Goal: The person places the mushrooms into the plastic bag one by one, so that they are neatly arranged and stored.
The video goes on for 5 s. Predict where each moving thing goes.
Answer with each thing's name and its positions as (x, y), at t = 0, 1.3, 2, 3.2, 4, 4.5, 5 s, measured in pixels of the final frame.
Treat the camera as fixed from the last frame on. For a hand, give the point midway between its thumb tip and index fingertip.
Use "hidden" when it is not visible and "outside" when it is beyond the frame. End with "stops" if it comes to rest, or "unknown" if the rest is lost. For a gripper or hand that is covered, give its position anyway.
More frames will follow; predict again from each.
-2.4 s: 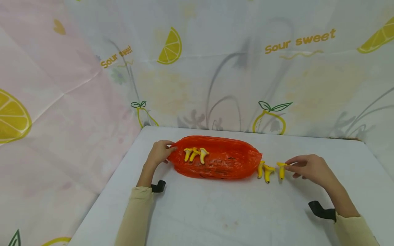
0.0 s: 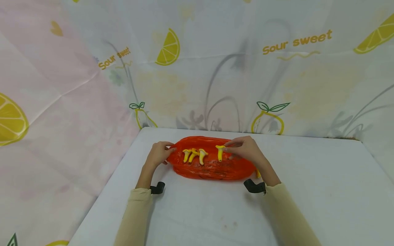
yellow mushroom with a straight stem: (220, 152) (211, 156) stops
right hand: (221, 149) (211, 152) (210, 154) (226, 147) (253, 153) (261, 160) (266, 171)

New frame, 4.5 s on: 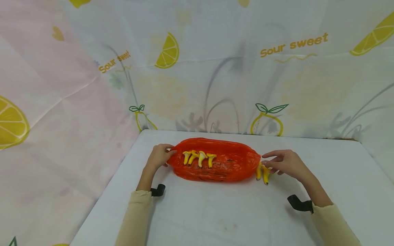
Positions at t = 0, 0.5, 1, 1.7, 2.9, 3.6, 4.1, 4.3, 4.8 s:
yellow mushroom with a dark-tipped stem: (266, 174) (268, 179) (272, 178) (273, 173) (252, 151) (231, 150) (221, 153) (220, 156) (219, 158)
right hand: (260, 162) (266, 172) (273, 176) (274, 170) (255, 147) (232, 146) (222, 151) (220, 153) (218, 155)

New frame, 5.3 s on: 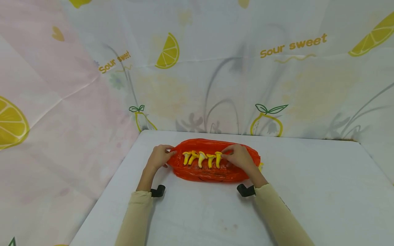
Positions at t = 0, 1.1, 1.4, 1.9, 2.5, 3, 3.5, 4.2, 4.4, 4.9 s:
yellow mushroom with a curved stem: (260, 166) (260, 166) (260, 166) (260, 166) (260, 166) (260, 166) (258, 171) (266, 165) (268, 163) (270, 156)
right hand: (218, 155) (234, 149) (247, 148) (258, 151) (260, 159) (259, 164) (258, 165) (268, 161) (271, 159) (274, 153)

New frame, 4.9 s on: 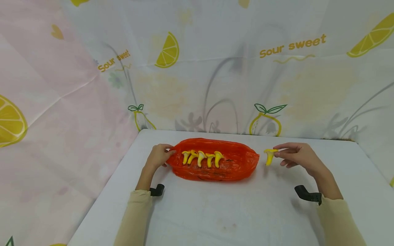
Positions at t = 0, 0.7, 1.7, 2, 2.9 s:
yellow mushroom with a curved stem: (270, 156) (251, 149) (228, 151) (225, 152) (226, 159)
right hand: (273, 153) (254, 144) (228, 146) (226, 148) (227, 155)

